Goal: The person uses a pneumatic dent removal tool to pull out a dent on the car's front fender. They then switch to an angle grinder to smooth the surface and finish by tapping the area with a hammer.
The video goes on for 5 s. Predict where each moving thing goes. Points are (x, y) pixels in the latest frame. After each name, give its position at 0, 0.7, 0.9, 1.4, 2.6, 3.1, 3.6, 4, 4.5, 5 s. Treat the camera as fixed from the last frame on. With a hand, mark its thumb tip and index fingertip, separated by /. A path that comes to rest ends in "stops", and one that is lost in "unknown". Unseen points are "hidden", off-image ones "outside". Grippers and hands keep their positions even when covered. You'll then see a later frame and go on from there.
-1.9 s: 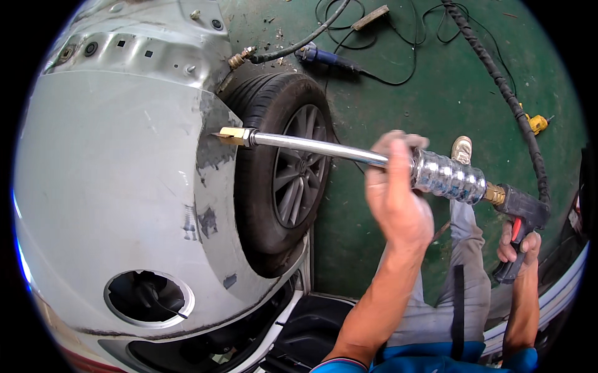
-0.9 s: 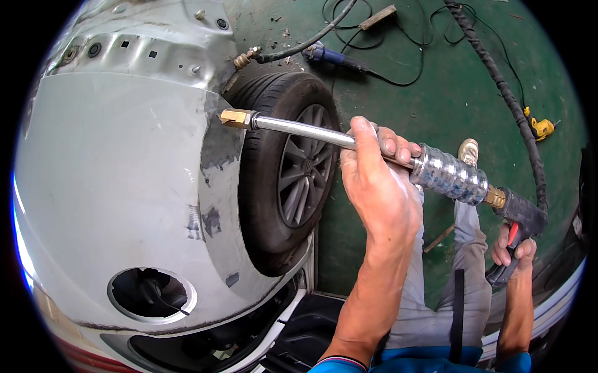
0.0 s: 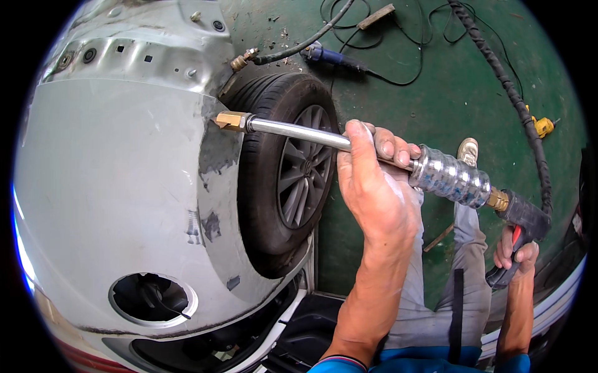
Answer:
slide-hammer dent puller gun: (426, 169) (436, 163) (431, 157) (438, 163) (497, 113) (501, 128) (462, 189) (453, 207) (420, 286) (383, 320)
left hand: (347, 125)/(373, 131) (386, 124)/(405, 124) (384, 126)/(398, 120) (349, 115)/(383, 134) (254, 177)/(240, 127) (246, 234)/(230, 191) (254, 298)/(240, 270) (250, 303)/(244, 277) (347, 308)/(349, 281) (315, 299)/(336, 315)
right hand: (522, 256)/(507, 221) (525, 243)/(506, 213) (526, 240)/(506, 211) (522, 254)/(510, 213) (520, 240)/(501, 196) (524, 261)/(507, 218) (504, 293)/(488, 254) (499, 302)/(484, 266) (488, 338)/(474, 319) (466, 349)/(454, 336)

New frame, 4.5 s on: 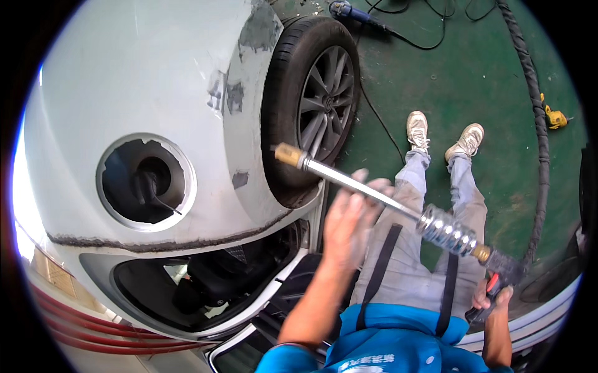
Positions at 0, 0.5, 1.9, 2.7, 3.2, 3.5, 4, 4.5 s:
slide-hammer dent puller gun: (433, 224) (395, 238) (397, 237) (395, 240) (397, 238) (396, 230) (395, 229) (417, 236)
left hand: (358, 199)/(361, 178) (323, 189)/(345, 205) (372, 214)/(388, 217) (241, 180)/(251, 182) (243, 177)/(254, 177) (241, 170)/(251, 165) (240, 170)/(250, 164) (388, 211)/(395, 206)
right hand: (504, 298)/(489, 271) (482, 305)/(468, 289) (478, 306)/(469, 294) (482, 304)/(470, 284) (489, 297)/(474, 287) (490, 295)/(474, 286) (489, 294)/(474, 286) (486, 295)/(470, 268)

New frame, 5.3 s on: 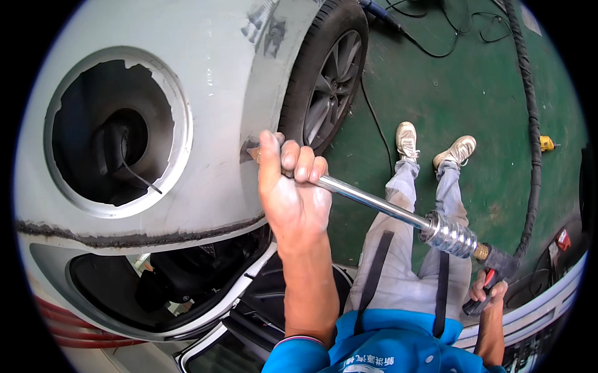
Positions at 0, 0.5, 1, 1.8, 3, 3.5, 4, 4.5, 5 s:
slide-hammer dent puller gun: (435, 229) (437, 226) (431, 223) (434, 232) (431, 214) (430, 211) (429, 213) (436, 217) (436, 217)
left hand: (254, 141)/(275, 145) (268, 147)/(282, 156) (258, 146)/(273, 150) (422, 212)/(435, 203) (276, 137)/(286, 146) (277, 134)/(286, 140) (401, 184)/(404, 178) (422, 193)/(427, 187) (244, 157)/(269, 163)
right hand: (496, 292)/(481, 281) (500, 282)/(486, 275) (496, 284)/(480, 260) (493, 282)/(478, 265) (494, 272)/(479, 251) (494, 271)/(481, 260) (493, 271)/(479, 261) (496, 272)/(483, 261) (500, 274)/(486, 265)

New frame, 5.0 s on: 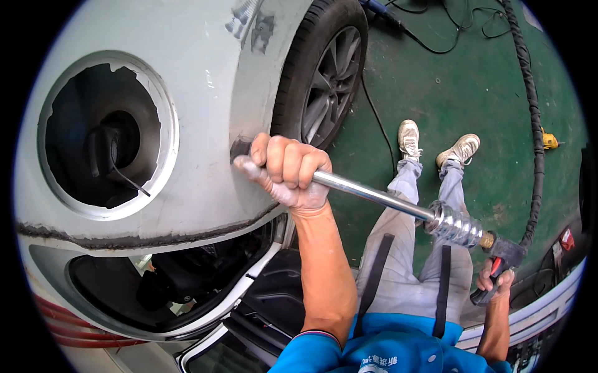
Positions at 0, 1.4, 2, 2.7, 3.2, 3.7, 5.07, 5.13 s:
slide-hammer dent puller gun: (439, 220) (433, 218) (435, 226) (426, 222) (431, 200) (480, 71) (457, 72) (454, 72)
left hand: (237, 155)/(262, 161) (246, 147)/(264, 144) (428, 198)/(438, 200) (234, 156)/(257, 163) (243, 185)/(253, 165) (402, 73)/(350, 40) (273, 184)/(251, 202) (274, 185)/(253, 201)
right hand: (503, 279)/(489, 270) (499, 273)/(486, 268) (499, 276)/(483, 266) (497, 277)/(482, 255) (502, 227)/(482, 221) (499, 118)/(483, 98) (485, 114)/(466, 95) (484, 114)/(464, 94)

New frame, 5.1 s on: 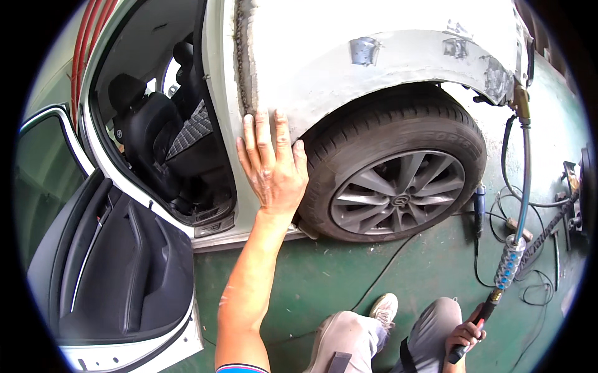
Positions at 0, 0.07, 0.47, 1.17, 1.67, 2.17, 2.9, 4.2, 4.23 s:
slide-hammer dent puller gun: (514, 249) (512, 247) (494, 259) (446, 323) (442, 329) stops
blue angle grinder: (479, 205) (479, 205) (479, 205) (479, 205) (479, 205) (476, 216) (446, 312) outside outside
left hand: (300, 145)/(280, 113) (299, 148)/(281, 116) (294, 139)/(283, 103) (280, 131)/(271, 106) (289, 143)/(276, 119) (283, 146)/(274, 117) outside unknown
right hand: (484, 333)/(484, 304) (483, 332)/(483, 303) (481, 335)/(477, 308) outside/(450, 364) (483, 270)/(496, 260) (474, 233)/(478, 235) outside/(416, 353) (456, 311)/(428, 325) (457, 311)/(428, 325)

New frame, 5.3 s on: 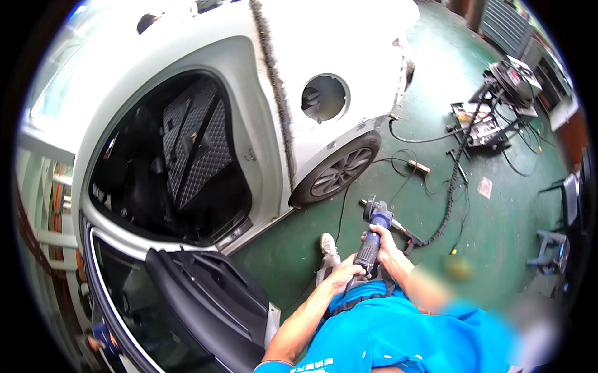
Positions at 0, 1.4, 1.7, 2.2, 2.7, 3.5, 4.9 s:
blue angle grinder: (373, 238) (314, 205) (314, 201) (315, 199) (310, 203) stops
left hand: (363, 271)/(368, 257) (317, 209)/(315, 211) (316, 206)/(314, 207) (314, 206)/(314, 207) (314, 207)/(313, 208) (313, 209)/(312, 209) (309, 212)/(308, 211)
right hand: (372, 226)/(367, 231) (308, 210)/(314, 211) (308, 207)/(315, 209) (308, 207)/(316, 211) (307, 208)/(315, 211) (306, 208)/(314, 212) (303, 212)/(312, 215)

